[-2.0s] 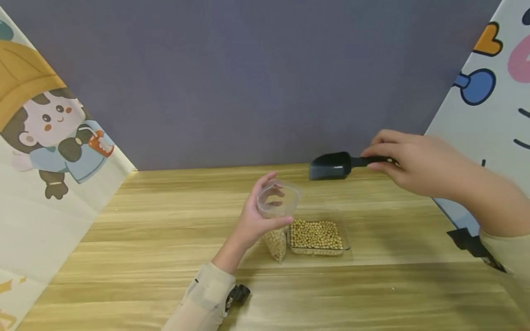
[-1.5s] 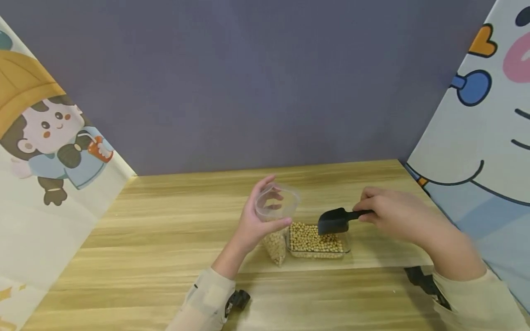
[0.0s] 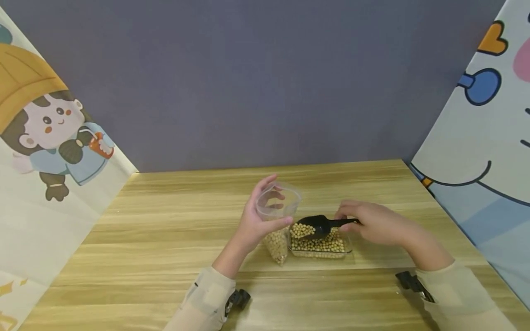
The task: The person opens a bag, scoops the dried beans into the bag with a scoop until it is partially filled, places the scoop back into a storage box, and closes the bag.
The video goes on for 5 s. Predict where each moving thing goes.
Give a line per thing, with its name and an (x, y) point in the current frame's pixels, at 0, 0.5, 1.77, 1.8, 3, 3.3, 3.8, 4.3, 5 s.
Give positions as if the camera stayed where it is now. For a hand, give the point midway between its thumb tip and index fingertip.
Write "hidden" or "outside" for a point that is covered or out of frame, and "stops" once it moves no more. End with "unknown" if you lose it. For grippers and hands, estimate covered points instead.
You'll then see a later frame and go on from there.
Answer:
black plastic scoop: (321, 225) (335, 211) (308, 174) (311, 172) (343, 225) (338, 232) (318, 235) (326, 228) (336, 175)
left hand: (288, 197) (288, 197) (269, 182) (270, 183) (289, 202) stops
right hand: (341, 229) (355, 210) (335, 170) (337, 169) (359, 222) (352, 229) (336, 237) (348, 229) (364, 175)

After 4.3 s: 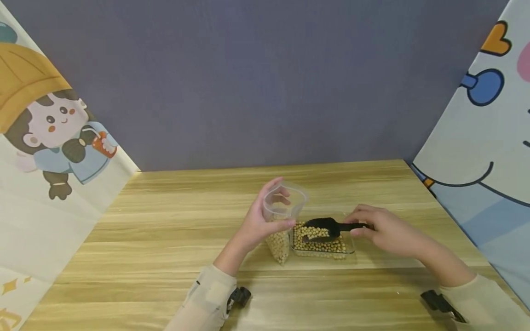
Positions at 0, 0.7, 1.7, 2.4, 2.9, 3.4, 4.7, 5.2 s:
black plastic scoop: (328, 228) (338, 175) (314, 178) (338, 210) (327, 230) (325, 230) (338, 229) (328, 240)
clear storage box of beans: (321, 239) (321, 239) (321, 239) (321, 239) (321, 239) (321, 239) (338, 234) (336, 244)
left hand: (290, 201) (290, 201) (290, 200) (281, 195) (273, 183) (267, 179) (265, 187) (257, 200)
right hand: (350, 229) (366, 175) (338, 173) (359, 212) (345, 233) (344, 232) (343, 220) (303, 213)

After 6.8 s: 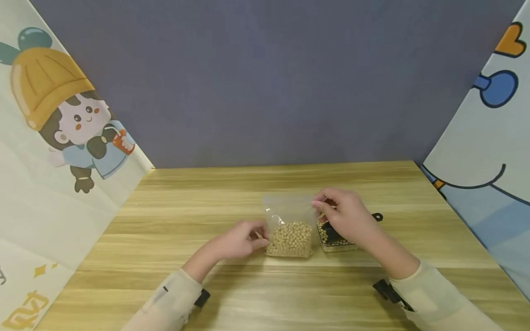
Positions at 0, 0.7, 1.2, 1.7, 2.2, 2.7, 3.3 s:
left hand: (272, 239) (267, 212) (273, 213) stops
right hand: (315, 207) (317, 210) (304, 212) (298, 213) (276, 216) (295, 218) unknown

